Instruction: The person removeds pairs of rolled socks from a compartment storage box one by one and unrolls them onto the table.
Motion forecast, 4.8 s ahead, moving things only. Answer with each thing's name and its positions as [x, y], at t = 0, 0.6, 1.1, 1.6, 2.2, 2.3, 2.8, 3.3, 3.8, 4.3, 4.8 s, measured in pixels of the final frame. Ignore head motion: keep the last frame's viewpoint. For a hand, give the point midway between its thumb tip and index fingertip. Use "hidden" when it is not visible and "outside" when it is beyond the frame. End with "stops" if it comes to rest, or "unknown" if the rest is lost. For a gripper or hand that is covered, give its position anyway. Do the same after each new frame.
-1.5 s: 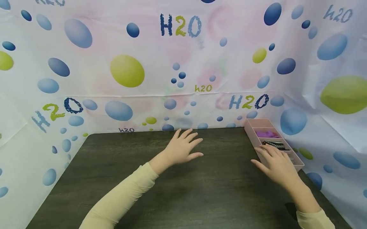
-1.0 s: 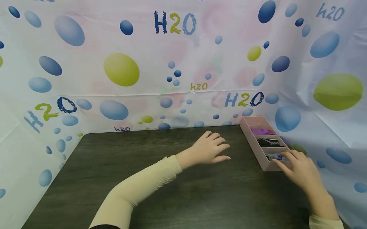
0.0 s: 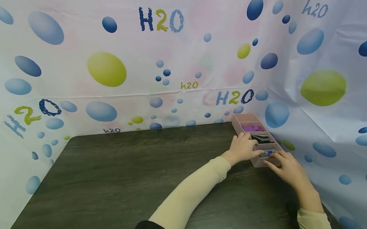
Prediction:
gray sock with blue logo: [267, 153] [268, 152] [270, 151] [269, 151] [270, 152] [270, 152] [273, 142] [263, 132] [240, 130] [211, 136] [186, 145]
gray sock with blue logo: [267, 155] [268, 153] [270, 152] [269, 152] [270, 153] [270, 153] [273, 147] [263, 138] [241, 136] [212, 141] [187, 151]
left hand: [260, 150] [261, 153] [261, 152] [262, 154] [263, 154] [263, 153] [264, 148] [255, 136] [233, 134] [204, 140] [181, 150]

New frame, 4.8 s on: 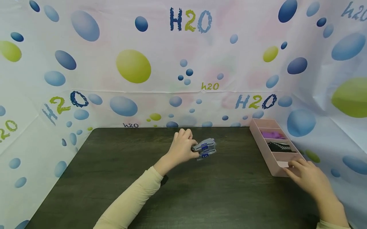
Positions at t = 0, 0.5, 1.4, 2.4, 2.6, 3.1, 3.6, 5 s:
gray sock with blue logo: [205, 146] [189, 151] [188, 158] [187, 159] [186, 159] [186, 159] [186, 159] [186, 155]
gray sock with blue logo: [206, 151] [190, 156] [188, 162] [187, 162] [186, 162] [186, 161] [186, 161] [186, 156]
left hand: [198, 150] [183, 155] [180, 159] [184, 155] [184, 154] [185, 153] [187, 149] [189, 139]
right hand: [286, 171] [287, 172] [253, 157] [196, 168] [192, 172] [190, 176] stops

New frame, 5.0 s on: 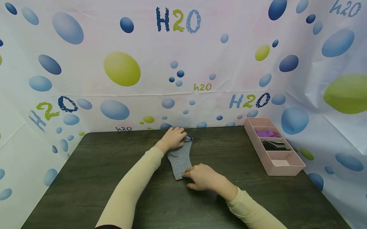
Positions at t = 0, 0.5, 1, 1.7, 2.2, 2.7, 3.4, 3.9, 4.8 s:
gray sock with blue logo: [180, 158] [180, 158] [181, 158] [182, 156] [176, 157] [169, 163] [147, 168] [129, 170] [119, 171]
gray sock with blue logo: [180, 159] [180, 159] [181, 159] [181, 159] [176, 160] [170, 166] [149, 170] [131, 173] [120, 173]
left hand: [183, 140] [183, 134] [184, 136] [168, 144] [153, 164] [152, 184] [138, 206] [119, 208] [113, 203]
right hand: [184, 182] [185, 184] [185, 183] [194, 175] [191, 159] [180, 153] unknown

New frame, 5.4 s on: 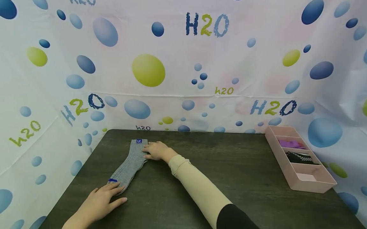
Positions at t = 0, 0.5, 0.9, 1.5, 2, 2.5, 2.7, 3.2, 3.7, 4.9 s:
gray sock with blue logo: [130, 165] [118, 161] [113, 159] [112, 157] [112, 157] [112, 157] [113, 157] [114, 156] [114, 152] [137, 156]
gray sock with blue logo: [131, 167] [119, 163] [114, 161] hidden hidden hidden hidden hidden [114, 158] [114, 158]
left hand: [125, 195] [115, 188] [108, 184] [102, 183] [102, 185] [103, 187] [102, 188] [101, 187] [100, 183] [124, 188]
right hand: [142, 155] [131, 150] [127, 149] [128, 143] [128, 143] [127, 145] [127, 145] [127, 143] [127, 139] [148, 141]

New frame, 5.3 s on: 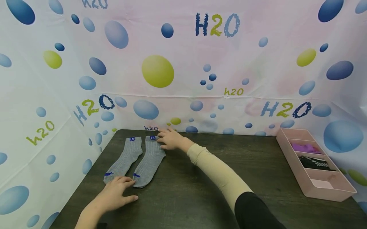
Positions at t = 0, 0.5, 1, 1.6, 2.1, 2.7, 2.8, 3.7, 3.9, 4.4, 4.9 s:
left hand: [136, 191] [136, 191] [132, 187] [132, 179] [142, 168] [174, 159] [179, 160] [218, 157] [227, 157] [254, 158] [274, 160]
right hand: [158, 145] [157, 146] [159, 146] [180, 156] [207, 160] [252, 167] [260, 168] [314, 182] [319, 185] [322, 186] [322, 187]

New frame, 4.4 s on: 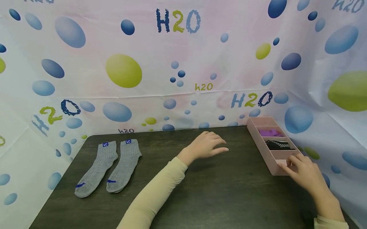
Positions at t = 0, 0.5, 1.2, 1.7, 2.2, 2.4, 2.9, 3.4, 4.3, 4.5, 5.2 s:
rolled black socks with white stripes: [279, 145] [279, 145] [279, 145] [279, 145] [281, 145] [281, 145] [281, 145] [281, 143] [282, 137] [280, 135] [254, 140]
left hand: [226, 148] [243, 148] [268, 144] [272, 145] [274, 147] [274, 147] [273, 147] [274, 146] [275, 137] [273, 134] [247, 142]

